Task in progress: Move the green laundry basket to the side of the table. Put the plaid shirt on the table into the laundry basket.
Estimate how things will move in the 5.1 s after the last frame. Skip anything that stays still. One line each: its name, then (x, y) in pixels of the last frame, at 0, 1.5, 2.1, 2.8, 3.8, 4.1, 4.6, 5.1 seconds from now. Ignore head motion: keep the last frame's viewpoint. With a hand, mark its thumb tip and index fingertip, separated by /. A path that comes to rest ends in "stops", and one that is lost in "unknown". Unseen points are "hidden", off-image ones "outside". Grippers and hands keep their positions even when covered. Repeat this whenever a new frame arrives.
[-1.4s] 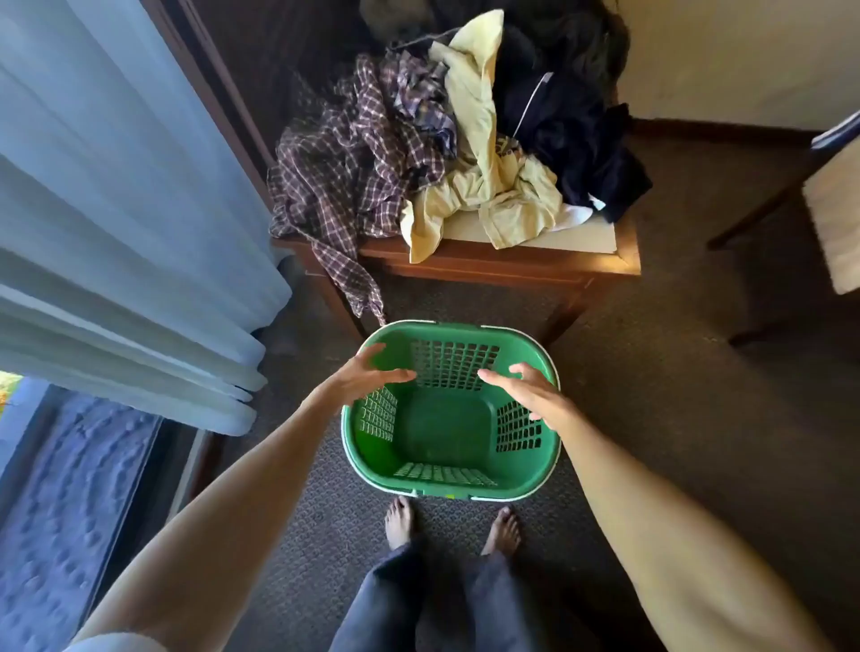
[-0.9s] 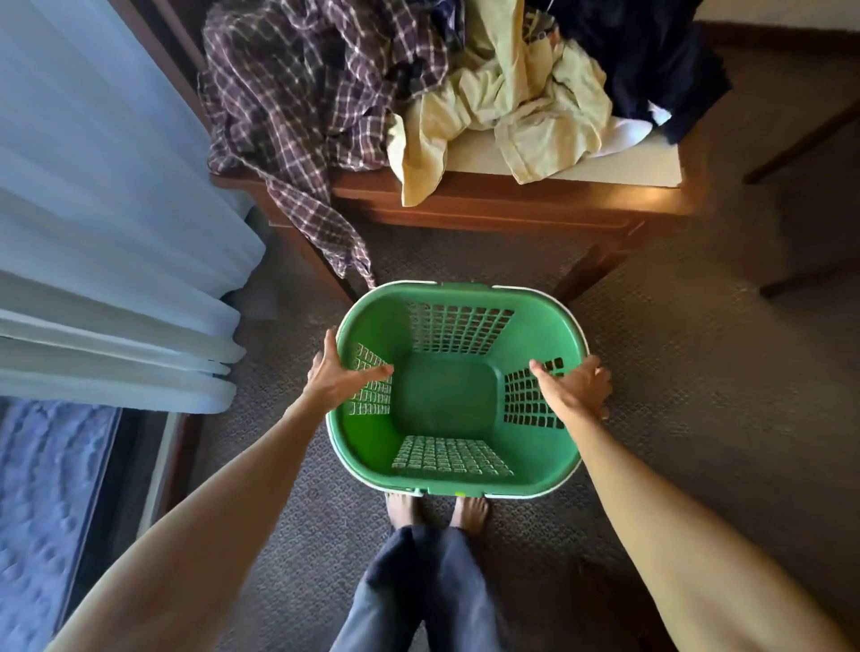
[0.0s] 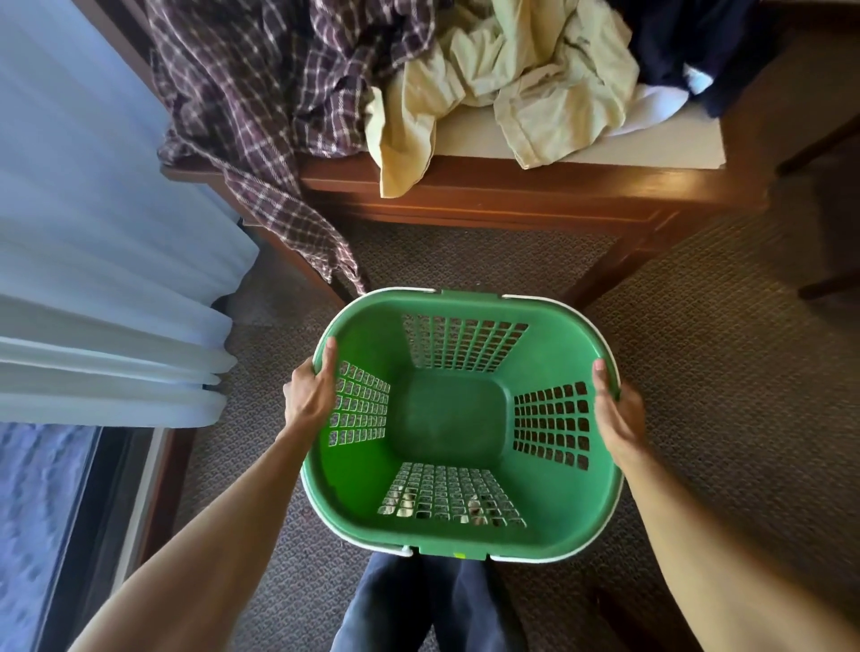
green laundry basket: (460, 423) outside outside outside (728, 34) (741, 25) (732, 30) (732, 30)
left hand: (329, 337)/(338, 380) outside outside outside/(796, 14) (708, 71)/(706, 106) (721, 52)/(703, 107) outside outside
right hand: (599, 360)/(591, 400) outside outside outside outside outside outside outside

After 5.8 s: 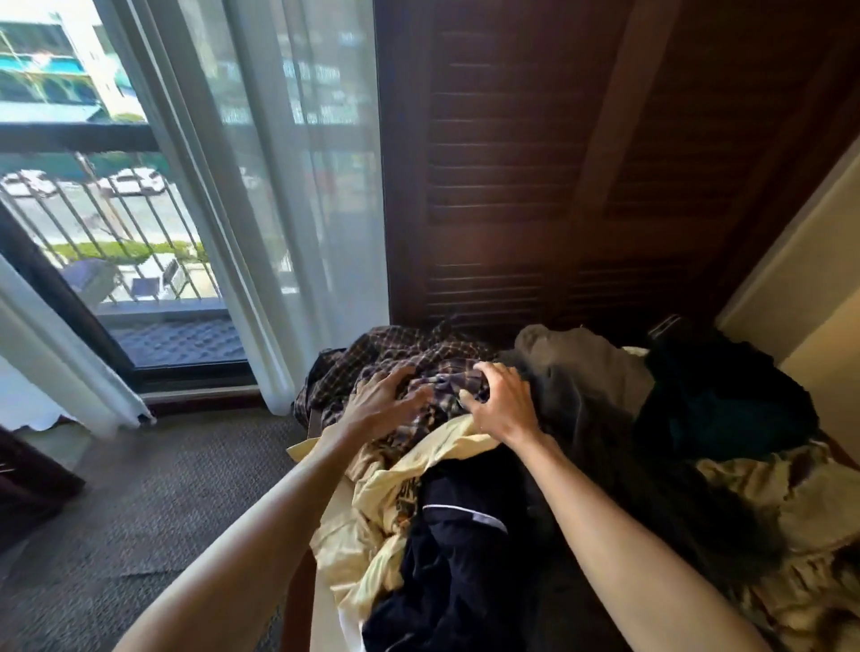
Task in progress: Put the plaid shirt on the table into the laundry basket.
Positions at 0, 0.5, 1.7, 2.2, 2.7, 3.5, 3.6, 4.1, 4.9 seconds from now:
brown plaid shirt: (376, 370) (393, 367) (385, 424) (406, 412) (472, 432) (484, 432) (479, 425) (542, 398) (499, 455)
purple and white plaid shirt: (454, 383) (427, 407) (522, 414) (553, 392) (618, 440) (628, 468) (624, 463) (674, 391) (588, 434)
left hand: (434, 386)/(417, 364) (427, 345)/(407, 327) (416, 384)/(395, 373) (427, 372)/(407, 343) (502, 413)/(475, 372) (526, 409)/(500, 377) (524, 391)/(499, 366) (568, 318)/(552, 296) (523, 388)/(484, 357)
right hand: (462, 394)/(475, 370) (412, 408)/(443, 374) (470, 409)/(487, 353) (512, 369)/(517, 351) (558, 453)/(593, 421) (584, 455)/(609, 449) (596, 443)/(620, 439) (682, 383)/(707, 383) (524, 415)/(545, 406)

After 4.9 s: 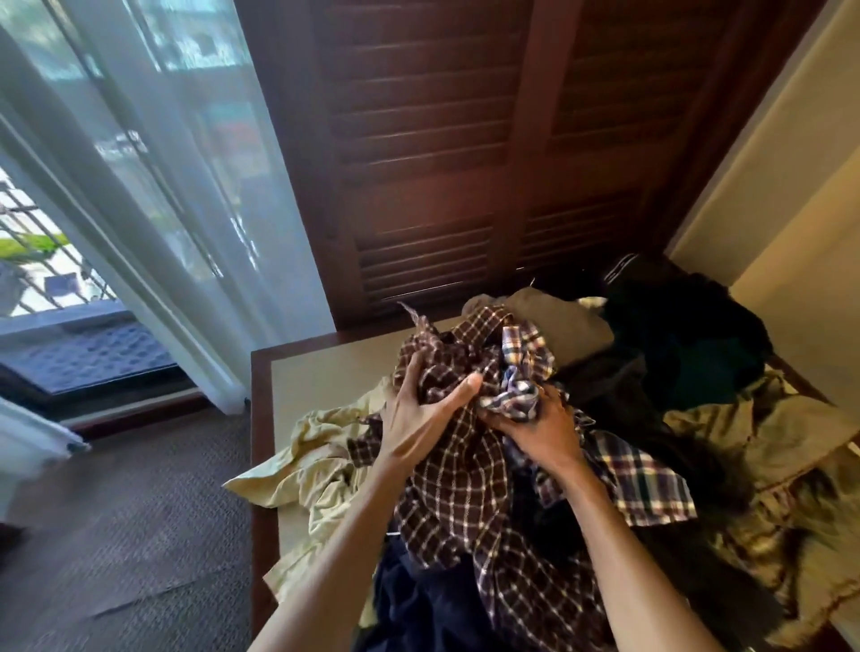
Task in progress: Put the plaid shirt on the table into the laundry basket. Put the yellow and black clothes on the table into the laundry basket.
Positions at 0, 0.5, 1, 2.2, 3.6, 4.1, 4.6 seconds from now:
brown plaid shirt: (457, 464) (458, 459) (462, 475) outside outside outside hidden
purple and white plaid shirt: (551, 417) (573, 406) (578, 418) outside outside outside hidden
pale yellow shirt: (316, 477) (316, 477) (316, 477) (316, 477) (316, 477) (316, 477) (347, 441)
left hand: (474, 383)/(428, 346) (518, 389)/(463, 352) (512, 408)/(473, 362) outside outside (511, 468)/(487, 414) (411, 436)/(397, 417)
right hand: (480, 410)/(503, 387) (534, 402)/(554, 373) (530, 414)/(570, 376) outside outside (529, 458)/(569, 409) (486, 410)/(497, 417)

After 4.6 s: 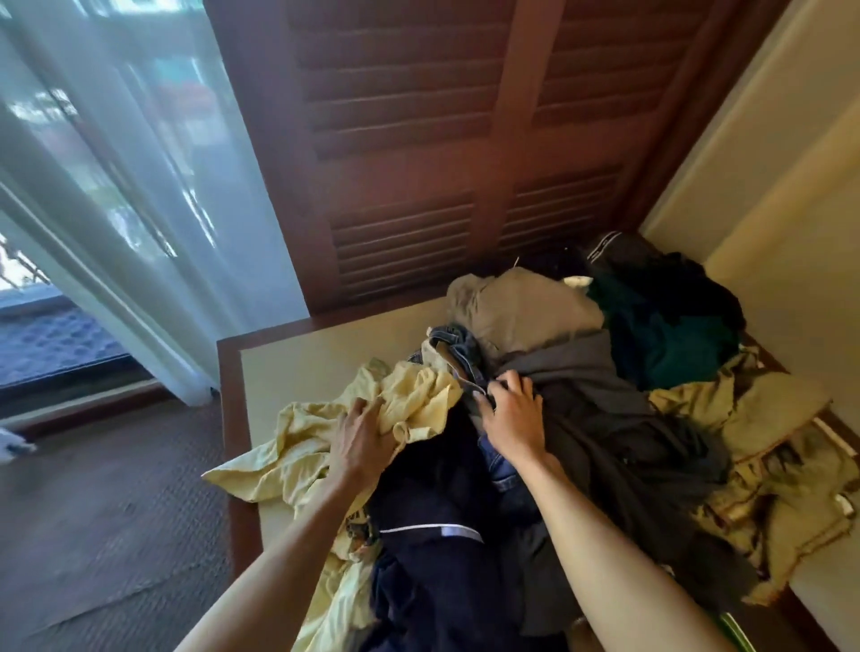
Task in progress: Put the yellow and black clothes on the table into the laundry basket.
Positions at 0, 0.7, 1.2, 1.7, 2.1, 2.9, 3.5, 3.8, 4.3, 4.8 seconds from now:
pale yellow shirt: (336, 437) (371, 358) (323, 456) (320, 455) (307, 486) (299, 451) (331, 471) (340, 486) (323, 444) (526, 458)
black garment with white piping: (437, 538) (432, 519) (436, 490) (486, 441) (472, 443) (491, 434) (466, 446) (464, 448) (486, 445) (718, 523)
left hand: (402, 426)/(385, 407) (405, 309)/(382, 307) (330, 399)/(335, 400) (360, 468)/(310, 423) (367, 411)/(344, 352) (315, 345)/(286, 390) (373, 488)/(354, 407) (364, 496)/(356, 418) (338, 418)/(314, 397) (606, 455)/(588, 403)
right hand: (478, 396)/(489, 403) (396, 447)/(414, 379) (439, 412)/(433, 373) (477, 429)/(487, 382) (439, 372)/(452, 304) (474, 402)/(486, 386) (428, 494)/(390, 396) (417, 448)/(396, 410) (428, 400)/(444, 372) (707, 507)/(727, 453)

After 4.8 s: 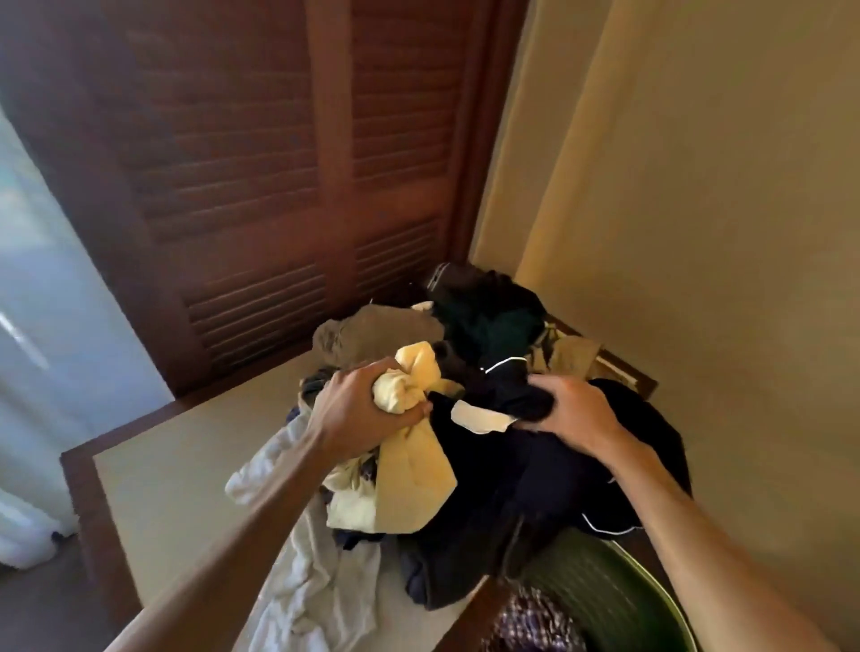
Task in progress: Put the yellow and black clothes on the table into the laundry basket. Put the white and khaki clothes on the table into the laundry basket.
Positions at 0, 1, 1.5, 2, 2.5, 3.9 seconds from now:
pale yellow shirt: (400, 450) (593, 623) outside outside outside hidden
black garment with white piping: (551, 450) outside outside (547, 637) (547, 637) hidden
white garment: (306, 558) (306, 558) (306, 558) (306, 558) (301, 583) (259, 508)
left hand: (430, 407)/(413, 377) (725, 640)/(675, 589) outside/(594, 648) (606, 602)/(577, 544) (353, 549)/(314, 474) (256, 456)/(243, 447)
right hand: (509, 425)/(516, 386) (755, 644)/(757, 625) outside/(643, 648) (599, 566)/(604, 523) (386, 481)/(387, 434) (368, 345)/(382, 318)

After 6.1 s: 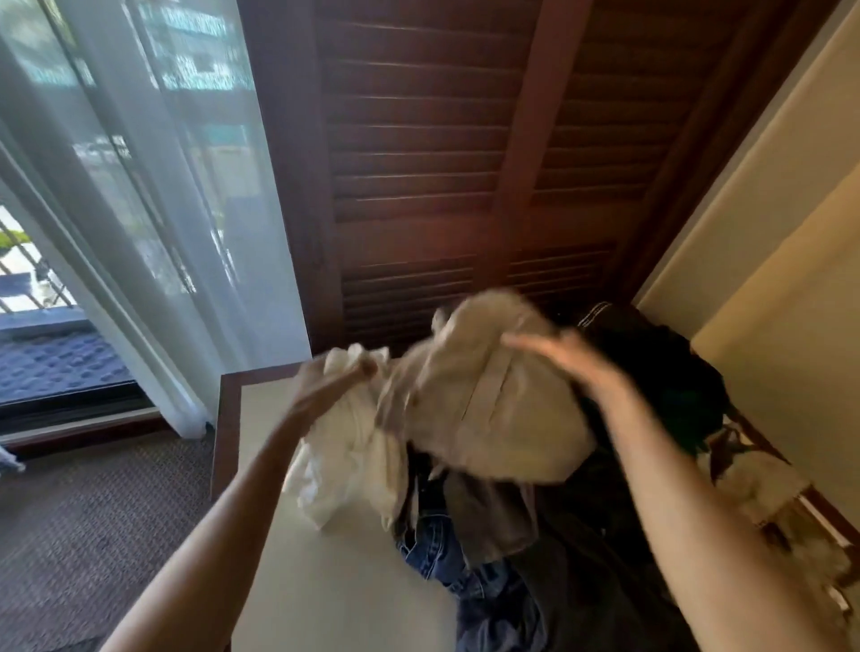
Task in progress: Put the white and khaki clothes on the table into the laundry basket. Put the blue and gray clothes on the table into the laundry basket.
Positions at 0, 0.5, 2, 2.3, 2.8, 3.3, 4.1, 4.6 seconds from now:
white garment: (343, 444) (353, 473) (323, 512) (340, 484) (557, 510) outside outside outside
khaki garment: (486, 397) (466, 465) (442, 464) (482, 427) (813, 576) outside outside outside
left hand: (380, 358)/(361, 367) (398, 443)/(368, 415) (355, 507)/(331, 481) (359, 469)/(331, 428) (737, 626)/(662, 486) outside outside outside
right hand: (497, 354)/(515, 355) (453, 423)/(485, 375) (421, 470)/(429, 420) (462, 453)/(497, 394) (839, 634)/outside outside outside outside

